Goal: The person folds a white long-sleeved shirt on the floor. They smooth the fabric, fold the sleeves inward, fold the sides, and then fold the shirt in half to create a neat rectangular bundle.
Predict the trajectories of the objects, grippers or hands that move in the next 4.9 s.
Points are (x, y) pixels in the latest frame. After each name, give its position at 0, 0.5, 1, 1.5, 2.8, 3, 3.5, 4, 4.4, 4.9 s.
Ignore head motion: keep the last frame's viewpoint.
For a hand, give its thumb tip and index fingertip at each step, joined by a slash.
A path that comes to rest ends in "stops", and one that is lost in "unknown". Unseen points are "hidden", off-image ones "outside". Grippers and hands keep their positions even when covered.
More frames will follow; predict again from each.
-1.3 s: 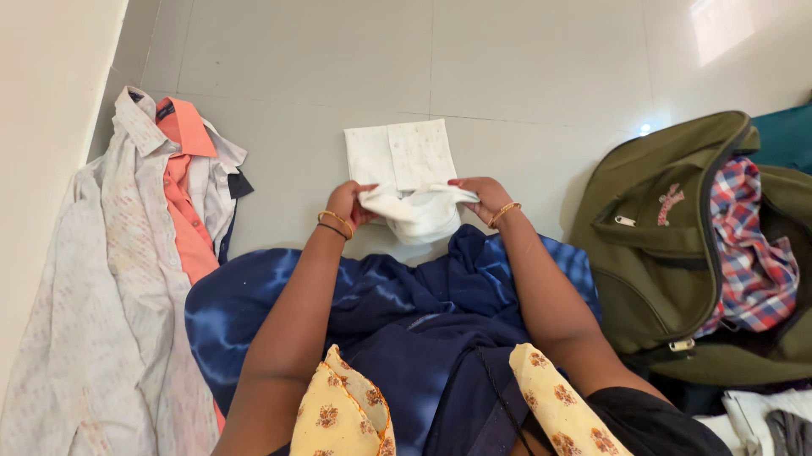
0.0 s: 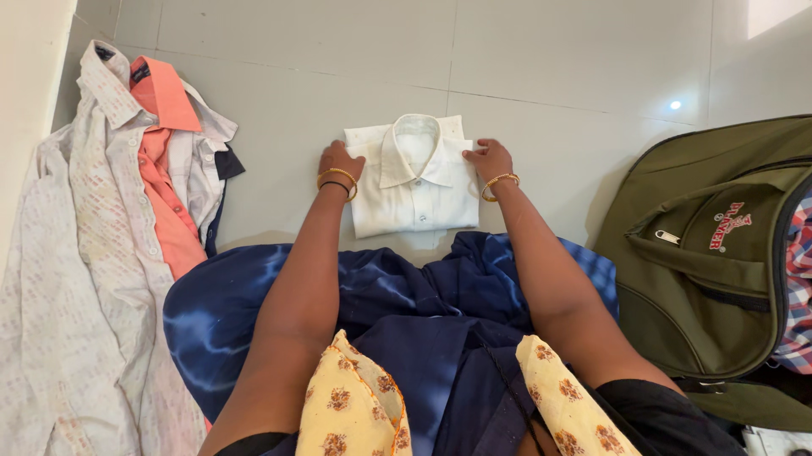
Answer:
white collared shirt: (414, 177) (409, 175) (407, 156) (410, 151) (393, 136) stops
left hand: (361, 160)/(342, 148) (371, 169)/(357, 167) (353, 141)/(353, 144) (354, 144)/(355, 143) (435, 193)/(427, 161) (433, 195)/(430, 167) (425, 188)/(428, 157) (409, 175)/(400, 137) (390, 152)/(356, 122) (372, 125)/(344, 100)
right hand: (464, 154)/(478, 145) (453, 166)/(461, 164) (468, 135)/(467, 126) (467, 137)/(481, 111) (414, 159)/(428, 126) (420, 145)/(436, 115) (436, 133)/(453, 105) (402, 154)/(403, 126) stops

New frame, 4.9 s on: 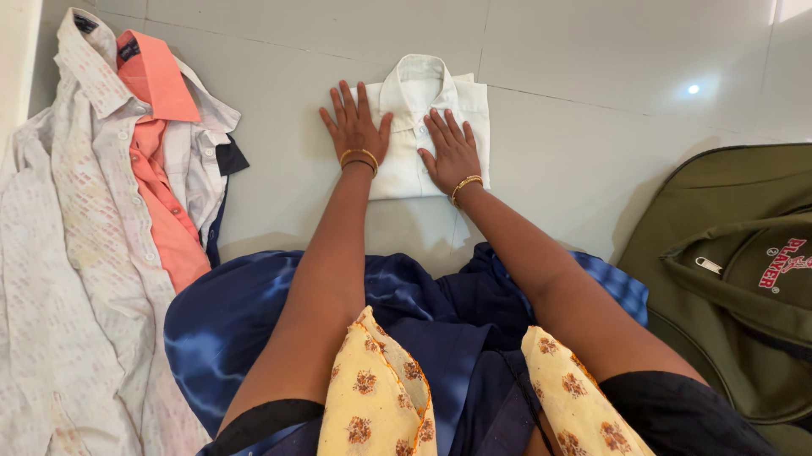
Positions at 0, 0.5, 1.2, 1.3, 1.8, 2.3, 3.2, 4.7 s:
white collared shirt: (417, 130) (417, 130) (417, 130) (417, 130) (417, 130) (417, 130) (438, 225) (545, 303)
left hand: (389, 114)/(357, 84) (401, 126)/(376, 90) (424, 161)/(420, 123) (424, 162)/(420, 123) (422, 161)/(418, 123) (426, 164)/(421, 127) (389, 202)/(362, 190) (409, 280)/(406, 238)
right hand: (422, 150)/(428, 117) (426, 153)/(435, 120) (437, 133)/(466, 106) (441, 128)/(466, 102) (458, 100)/(474, 77) (474, 135)/(486, 107) (465, 202)/(484, 201) (503, 223)/(524, 216)

